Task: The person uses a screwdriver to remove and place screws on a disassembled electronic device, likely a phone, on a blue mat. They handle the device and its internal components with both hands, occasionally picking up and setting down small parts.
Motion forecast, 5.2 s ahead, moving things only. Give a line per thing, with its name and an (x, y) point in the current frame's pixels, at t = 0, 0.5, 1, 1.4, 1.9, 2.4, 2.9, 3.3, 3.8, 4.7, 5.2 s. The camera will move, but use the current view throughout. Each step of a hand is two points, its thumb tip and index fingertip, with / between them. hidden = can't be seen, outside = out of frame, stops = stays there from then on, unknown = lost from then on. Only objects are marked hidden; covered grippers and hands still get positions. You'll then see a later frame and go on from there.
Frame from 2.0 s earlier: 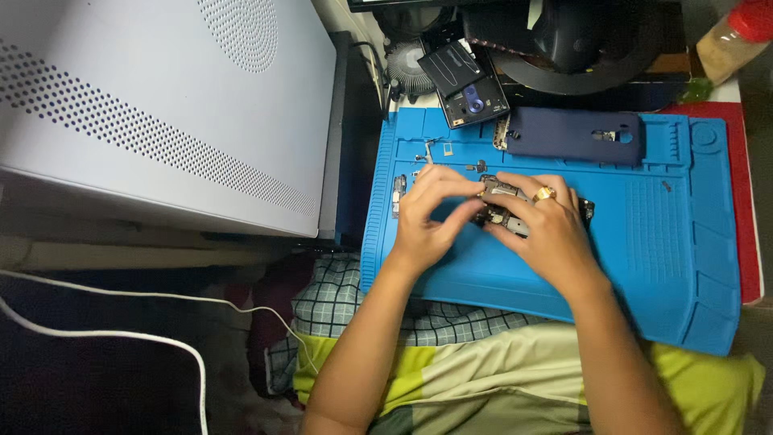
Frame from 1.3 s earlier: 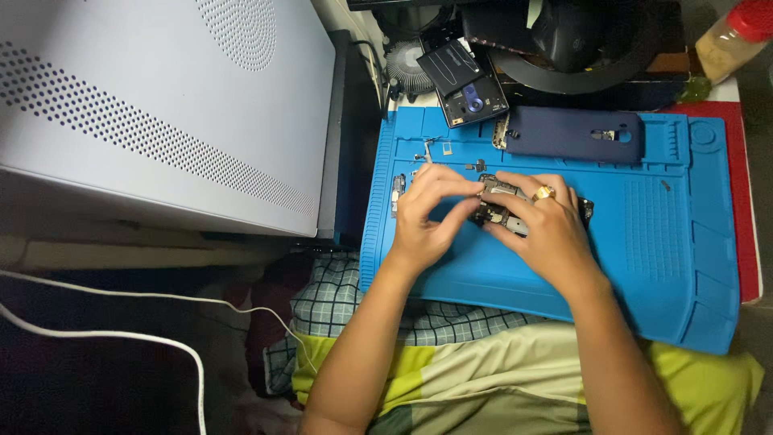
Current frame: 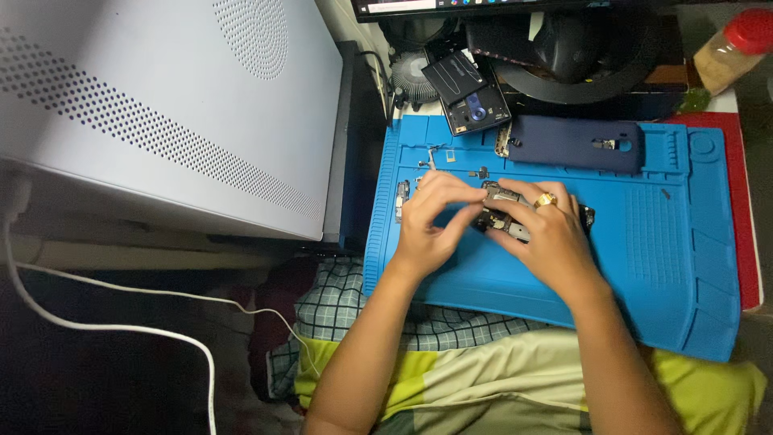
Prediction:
opened phone chassis: (534, 215) (533, 214) (533, 216) (532, 215) (533, 214) (531, 219) (532, 226) (546, 220) (560, 188) (539, 230) (540, 231)
gold precision screwdriver: hidden hidden hidden hidden hidden (443, 191) (444, 193) (435, 177) (461, 215) (458, 215) (399, 188)
left hand: (480, 203)/(487, 192) (488, 208)/(489, 194) (478, 200)/(490, 191) (487, 208)/(493, 194) (483, 206)/(490, 195) (447, 188)/(448, 172) (446, 191)/(452, 175) (434, 183)/(446, 159) (492, 220)/(495, 214) (486, 216)/(478, 225) (417, 193)/(401, 195)
right hand: (490, 229)/(493, 207) (491, 232)/(492, 207) (489, 231)/(493, 208) (489, 232)/(493, 207) (488, 231)/(491, 208) (503, 241)/(514, 194) (506, 246)/(526, 185) (546, 208)/(559, 178) (574, 194)/(598, 166) (510, 265)/(506, 194) (506, 262)/(514, 203)

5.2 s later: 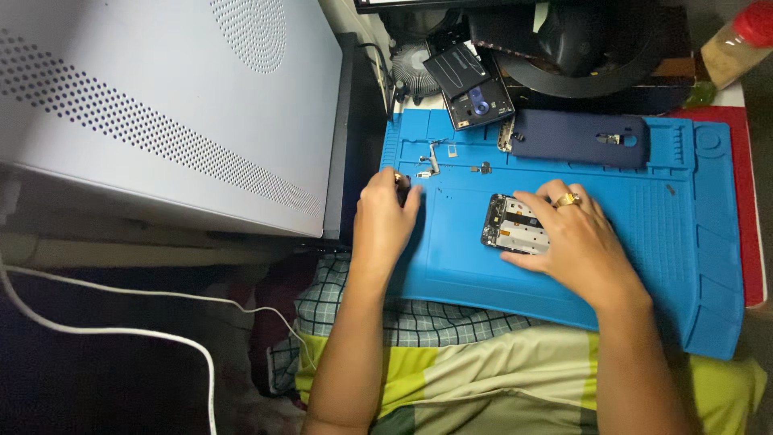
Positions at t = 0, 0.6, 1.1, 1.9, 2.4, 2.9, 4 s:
gold precision screwdriver: (400, 182) (399, 182) (398, 182) (474, 203) (470, 213) (460, 210) hidden
black and silver speaker module: (403, 193) (404, 190) (438, 200) (496, 218) (494, 226) (483, 219) (492, 226)
left hand: (418, 188)/(402, 190) (405, 192)/(398, 193) (412, 182)/(409, 190) (506, 250)/(500, 180) (492, 262)/(495, 192) (478, 248)/(479, 192) (484, 254)/(488, 196)
right hand: (508, 258)/(517, 198) (507, 264)/(515, 199) (500, 251)/(510, 197) (506, 224)/(508, 222) (501, 228)/(501, 226) (517, 265)/(514, 198) (524, 258)/(508, 223)

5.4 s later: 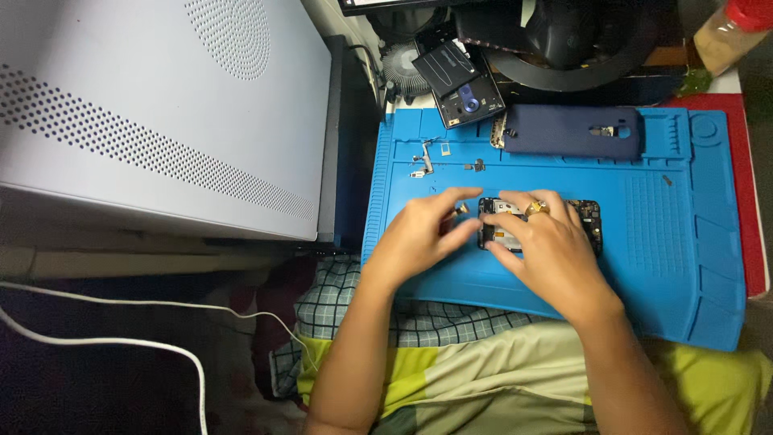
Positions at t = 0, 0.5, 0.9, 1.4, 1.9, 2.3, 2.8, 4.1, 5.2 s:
gold precision screwdriver: (457, 213) (400, 189) (385, 165) (400, 166) (401, 165) (420, 172) (450, 185) stops
left hand: (473, 228)/(480, 195) (368, 170)/(418, 181) (394, 164)/(388, 156) (414, 167)/(404, 158) (415, 167)/(405, 158) (425, 170)/(419, 158) (454, 183)/(449, 172) stops
right hand: (495, 246)/(493, 229) (487, 242)/(492, 224) (487, 240)/(492, 225) (488, 241)/(491, 225) (486, 241)/(491, 225) (486, 220)/(489, 223) (482, 219)/(495, 225) (488, 216)/(496, 225) (485, 213)/(497, 225)

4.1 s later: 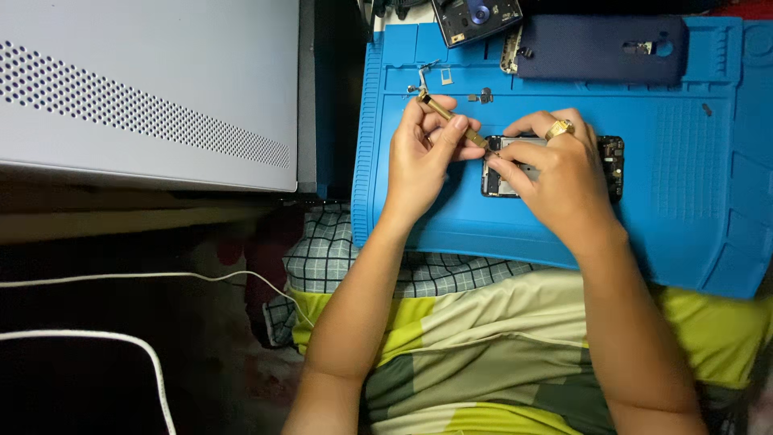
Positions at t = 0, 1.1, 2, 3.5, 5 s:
gold precision screwdriver: (455, 121) (455, 121) (455, 122) (470, 168) hidden
left hand: (460, 119)/(453, 105) (461, 119)/(454, 105) (460, 120)/(454, 105) (490, 164)/(505, 143) (506, 164)/(516, 140)
right hand: (495, 156)/(504, 167) (492, 153)/(506, 167) (494, 158)/(502, 165) (511, 170)/(509, 158) (508, 163)/(501, 161)

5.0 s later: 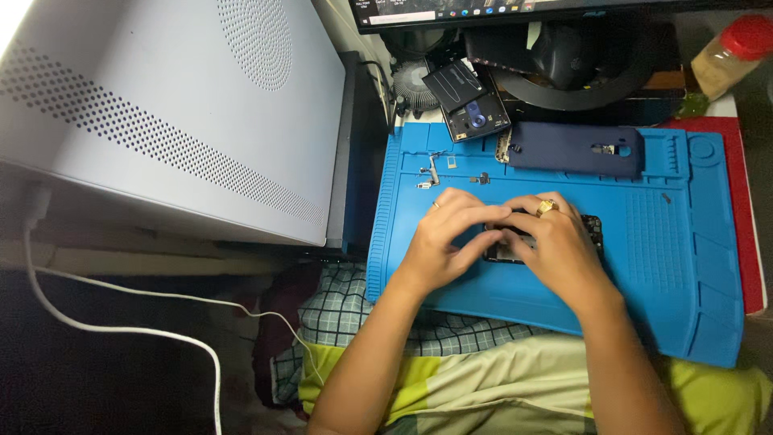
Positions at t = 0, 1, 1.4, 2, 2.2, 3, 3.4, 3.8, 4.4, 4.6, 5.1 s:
left hand: (502, 231)/(509, 212) (493, 226)/(507, 212) (496, 229)/(511, 209) (496, 231)/(508, 209) (493, 225)/(511, 208) (497, 232)/(512, 215) (495, 229)/(513, 210) (493, 229)/(504, 208) (496, 230)/(500, 202) (492, 225)/(504, 203) (449, 198)/(433, 164)
right hand: (505, 233)/(500, 230) (506, 230)/(501, 230) (508, 230)/(504, 232) (505, 230)/(501, 230) (507, 230)/(503, 232) (501, 239)/(499, 226) (489, 264)/(500, 231) (484, 264)/(495, 237) (485, 259)/(497, 235) (485, 257)/(497, 236) (491, 252)/(488, 221)

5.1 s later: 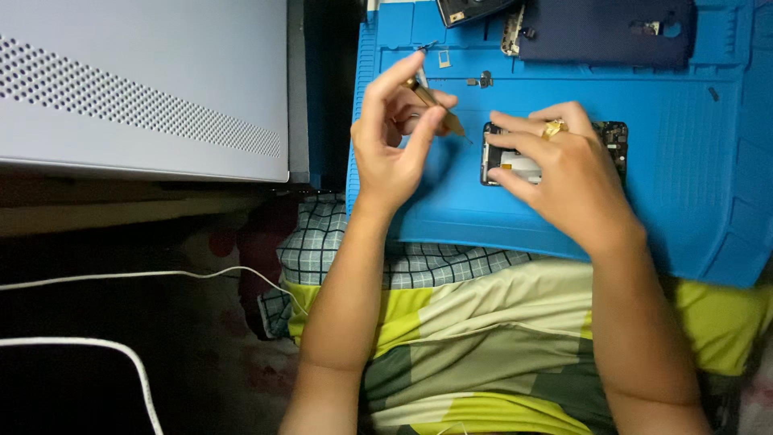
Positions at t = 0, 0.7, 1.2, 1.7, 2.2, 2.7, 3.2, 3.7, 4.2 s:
gold precision screwdriver: (436, 105) (449, 105) (446, 105) (454, 108) (449, 107) (455, 110) (453, 110) (457, 113) (437, 99)
left hand: (440, 108)/(416, 59) (449, 103)/(421, 59) (444, 102)/(419, 61) (451, 105)/(431, 64) (444, 103)/(421, 64) (449, 106)/(429, 67) (445, 108)/(425, 69) (449, 110)/(430, 72) (429, 95)/(397, 57)
right hand: (491, 175)/(489, 136) (480, 137)/(488, 142) (488, 132)/(491, 141) (489, 131)/(497, 142) (488, 130)/(494, 142) (489, 130)/(497, 141) (489, 129)/(498, 141) (488, 130)/(499, 142) (522, 126)/(519, 118)

